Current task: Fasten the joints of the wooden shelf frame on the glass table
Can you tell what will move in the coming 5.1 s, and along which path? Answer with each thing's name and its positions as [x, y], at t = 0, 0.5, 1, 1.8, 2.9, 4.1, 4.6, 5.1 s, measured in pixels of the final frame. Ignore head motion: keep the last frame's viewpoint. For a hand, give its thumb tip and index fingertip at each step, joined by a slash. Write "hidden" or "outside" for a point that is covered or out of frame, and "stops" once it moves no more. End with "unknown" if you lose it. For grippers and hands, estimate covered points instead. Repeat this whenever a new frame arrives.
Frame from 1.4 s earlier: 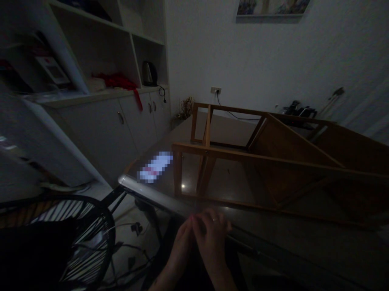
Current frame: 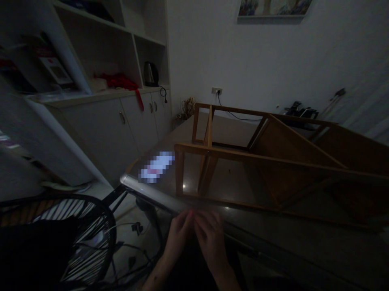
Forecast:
left hand: [194, 213]/[197, 220] [196, 214]/[198, 220] [202, 217]/[196, 221] [192, 220]/[196, 216] [190, 216]/[193, 223] [198, 216]/[200, 221] stops
right hand: [196, 223]/[190, 214] [199, 223]/[193, 210] [204, 222]/[199, 209] [197, 223]/[192, 209] [200, 221]/[194, 207] [205, 230]/[198, 214] [205, 232]/[199, 218] [204, 233]/[198, 219]

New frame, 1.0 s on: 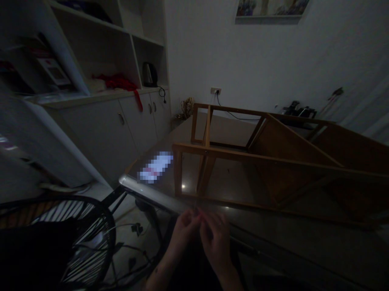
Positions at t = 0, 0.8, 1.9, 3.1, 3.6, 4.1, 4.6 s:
left hand: [200, 216]/[195, 221] [191, 220]/[195, 216] [189, 216]/[192, 223] [197, 216]/[199, 221] stops
right hand: [203, 222]/[198, 209] [196, 223]/[191, 209] [199, 220]/[193, 207] [203, 230]/[197, 214] [204, 232]/[198, 218] [203, 232]/[196, 219] [202, 231]/[195, 220]

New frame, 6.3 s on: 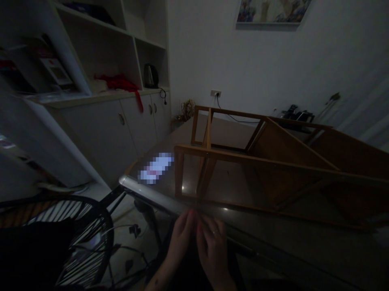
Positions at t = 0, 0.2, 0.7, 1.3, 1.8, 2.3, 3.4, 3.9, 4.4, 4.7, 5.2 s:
right hand: [200, 230]/[195, 215] [199, 230]/[194, 216] [206, 228]/[200, 215] [202, 231]/[196, 219] [198, 233]/[192, 222] [204, 231]/[196, 225] [199, 228]/[195, 212] [200, 226]/[195, 212] [203, 225]/[196, 213] stops

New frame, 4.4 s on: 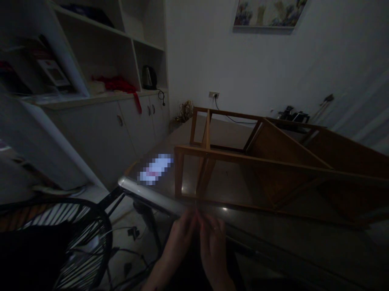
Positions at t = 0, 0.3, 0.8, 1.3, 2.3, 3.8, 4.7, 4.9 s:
left hand: [196, 218]/[200, 216] [194, 217]/[197, 215] [194, 219]/[197, 222] [193, 217]/[192, 222] [194, 224]/[199, 219] [195, 212]/[195, 221] stops
right hand: [203, 225]/[196, 213] [203, 226]/[196, 214] [203, 228]/[197, 215] [202, 228]/[196, 215] [201, 224]/[197, 216] [201, 222]/[197, 221] [199, 226]/[193, 220] [199, 226]/[192, 222]

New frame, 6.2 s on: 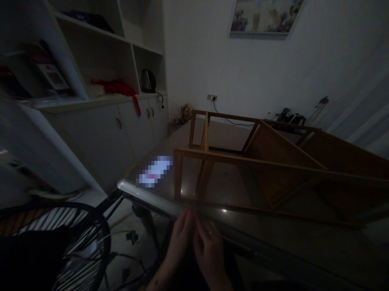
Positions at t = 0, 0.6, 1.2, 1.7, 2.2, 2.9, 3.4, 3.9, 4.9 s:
left hand: [192, 212]/[196, 216] [200, 213]/[196, 224] [197, 213]/[195, 223] [194, 211]/[198, 215] [191, 210]/[191, 215] [189, 183]/[190, 184] [189, 183]/[194, 179] [190, 183]/[193, 180] [190, 183]/[184, 190]
right hand: [198, 230]/[193, 214] [199, 227]/[195, 219] [201, 226]/[196, 222] [200, 223]/[196, 221] [201, 217]/[197, 220] [200, 217]/[197, 220] [198, 218]/[198, 218] [194, 219]/[190, 218] [193, 219]/[188, 217]

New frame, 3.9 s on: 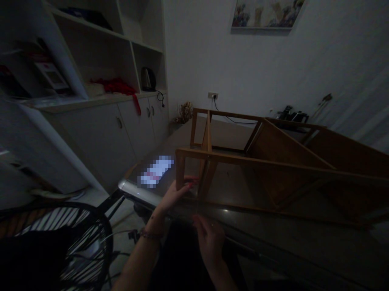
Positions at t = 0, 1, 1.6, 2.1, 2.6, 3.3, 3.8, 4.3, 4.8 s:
left hand: [192, 184]/[195, 180] [192, 184]/[186, 190] stops
right hand: [197, 220]/[193, 219] [196, 220]/[191, 218] [195, 221]/[194, 213] [198, 223]/[191, 216] [197, 223]/[191, 214] [197, 223]/[191, 212] [195, 222]/[190, 218] [194, 222]/[190, 219] [188, 219]/[191, 222]

